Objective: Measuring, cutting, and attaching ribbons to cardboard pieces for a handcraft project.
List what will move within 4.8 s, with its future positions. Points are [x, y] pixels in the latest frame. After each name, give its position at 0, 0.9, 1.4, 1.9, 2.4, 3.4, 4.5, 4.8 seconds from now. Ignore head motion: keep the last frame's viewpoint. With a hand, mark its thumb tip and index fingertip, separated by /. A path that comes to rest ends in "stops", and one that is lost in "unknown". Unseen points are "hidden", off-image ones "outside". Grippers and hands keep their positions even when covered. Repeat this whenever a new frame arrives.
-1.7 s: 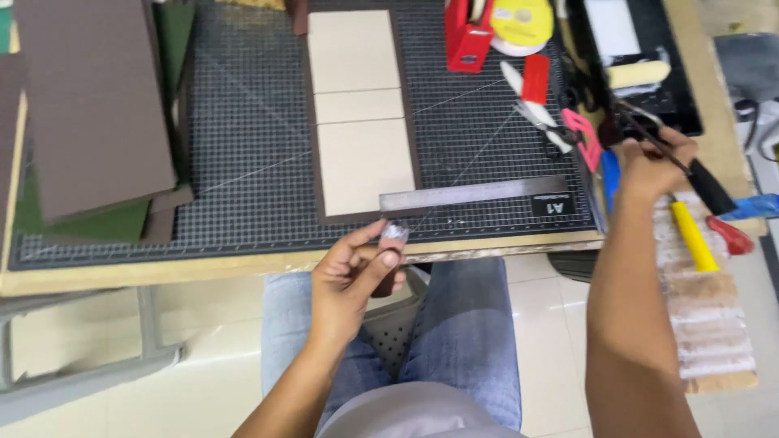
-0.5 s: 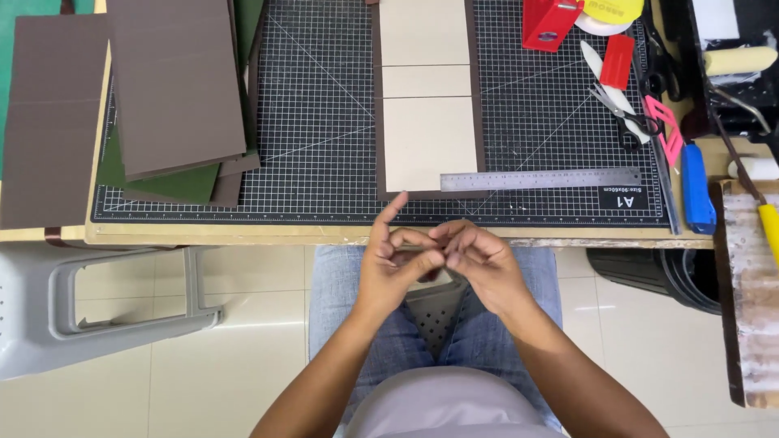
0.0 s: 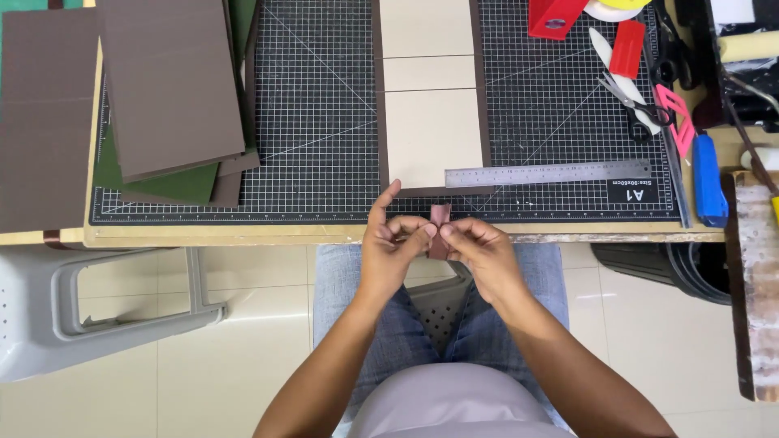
left hand: [435, 231]/[399, 186] [414, 197]/[399, 159] [411, 197]/[396, 160] [419, 192]/[409, 153] [428, 194]/[423, 155] [427, 195]/[426, 156] [435, 236]/[440, 201] [433, 234]/[437, 199]
right hand: [443, 228]/[443, 230] [440, 202]/[443, 211] [440, 202]/[444, 210] [439, 201]/[443, 209] [441, 203]/[443, 210] [449, 217]/[461, 211] [457, 199]/[443, 191] [456, 196]/[443, 190]

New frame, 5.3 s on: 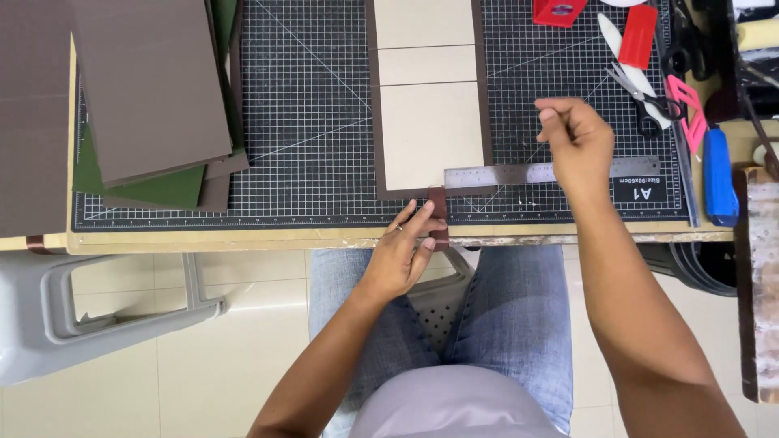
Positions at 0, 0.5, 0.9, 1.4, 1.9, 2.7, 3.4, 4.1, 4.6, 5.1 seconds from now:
steel ruler: [549, 173] [549, 173] [549, 173] [549, 173] [549, 173] [552, 161] [554, 148] stops
small piece of clear tape: hidden hidden hidden hidden outside [520, 86] [450, 199] [438, 199] [439, 194] [440, 189]
left hand: [429, 240]/[430, 202] [410, 224]/[398, 184] [393, 212]/[376, 171] [395, 212]/[375, 172] [397, 211]/[375, 169] [390, 207]/[372, 166] [449, 199]/[455, 138] [420, 199]/[397, 130] [426, 198]/[395, 133] [423, 191]/[394, 135]
right hand: [546, 112]/[535, 105] [612, 5]/[611, 3] outside outside outside [537, 169]/[549, 135] [461, 220]/[456, 201] [457, 218]/[456, 185] [454, 192]/[454, 190] [452, 184]/[457, 183]

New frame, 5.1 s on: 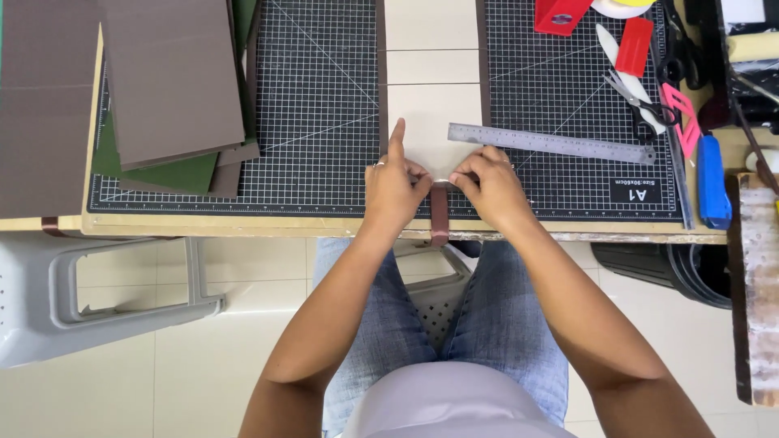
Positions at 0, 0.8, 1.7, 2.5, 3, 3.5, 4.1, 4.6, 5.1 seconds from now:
steel ruler: [551, 144] [551, 144] [551, 144] [551, 144] [551, 144] [551, 144] [551, 144] [555, 143] [597, 109]
left hand: [425, 183]/[399, 127] [425, 182]/[403, 124] [433, 181]/[385, 128] [426, 181]/[381, 130] [404, 176]/[374, 133] [431, 223]/[435, 184] [415, 220]/[406, 178] [395, 217]/[369, 173] [401, 213]/[371, 165]
right hand: [453, 177]/[458, 177] [449, 177]/[457, 177] [450, 178]/[471, 152] [453, 179]/[471, 150] [466, 172]/[474, 152] [485, 191]/[482, 180] [468, 200]/[443, 188] [522, 152]/[522, 126] [574, 98]/[595, 94]

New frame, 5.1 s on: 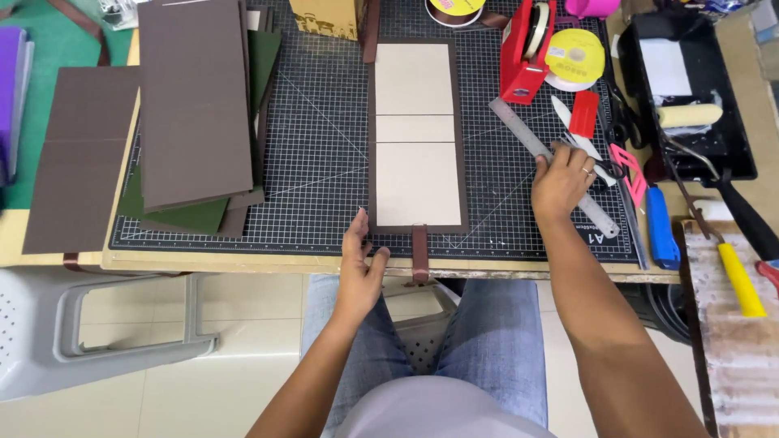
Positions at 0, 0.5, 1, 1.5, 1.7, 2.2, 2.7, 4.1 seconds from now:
brown satin ribbon: [420, 264] [420, 264] [420, 264] [420, 264] [372, 271] [285, 323] [260, 39] [330, 70]
brown-edged cream cardboard cover: [415, 130] [415, 130] [398, 139] [401, 137] [398, 157] [394, 265] [462, 107] [425, 131]
left hand: [385, 253]/[360, 212] [392, 218]/[356, 195] [367, 217]/[326, 181] [338, 191]/[297, 179] [335, 204]/[286, 192] [316, 232]/[259, 140] [210, 247]/[96, 126] [401, 232]/[380, 179]
right hand: [537, 156]/[554, 153] [443, 202]/[473, 182] [404, 221]/[437, 194] [427, 199]/[436, 192] [416, 229]/[421, 221] [379, 238]/[367, 197] [512, 44]/[520, 52] [545, 190]/[550, 182]

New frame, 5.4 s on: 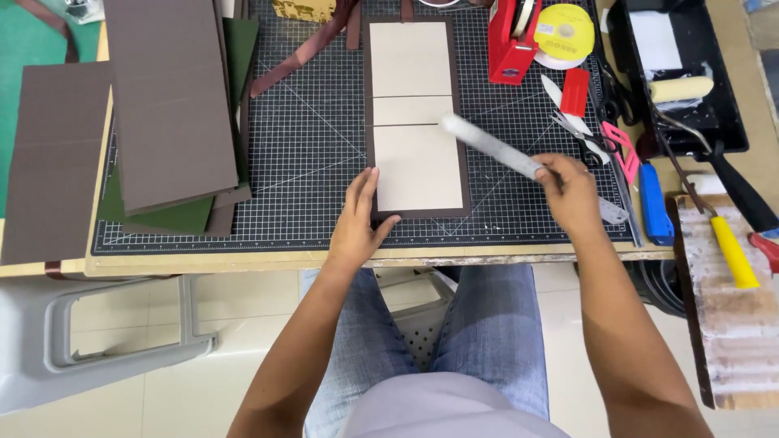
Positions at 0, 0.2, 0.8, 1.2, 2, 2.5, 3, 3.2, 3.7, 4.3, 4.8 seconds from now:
steel ruler: [534, 169] [516, 193] [505, 192] [500, 197] [506, 196] [514, 197] [519, 197] stops
left hand: [397, 217]/[374, 167] [400, 214]/[378, 167] [420, 210]/[416, 168] [415, 213]/[410, 173] [418, 213]/[416, 174] stops
right hand: [538, 171]/[533, 161] [511, 204]/[509, 183] [509, 200]/[508, 181] [508, 200]/[503, 186] [512, 203]/[508, 187] [517, 202]/[515, 189] [511, 202]/[516, 188] stops

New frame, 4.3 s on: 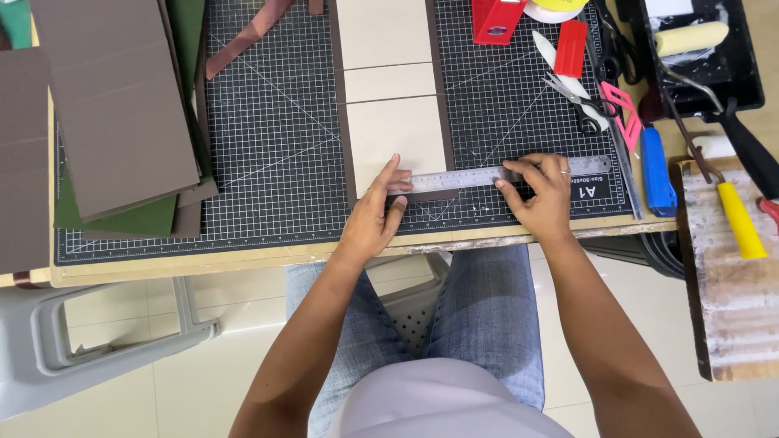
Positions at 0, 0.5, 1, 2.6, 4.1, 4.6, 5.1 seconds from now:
brown satin ribbon: hidden hidden hidden hidden [534, 181] [568, 192] [613, 192]
left hand: [402, 200]/[397, 156] [402, 200]/[395, 156] [385, 183]/[368, 138] unknown
right hand: [499, 180]/[503, 165] [498, 181]/[504, 165] [503, 177]/[511, 158] [490, 169]/[495, 149] [720, 185]/[725, 168] [758, 186]/[775, 168] outside

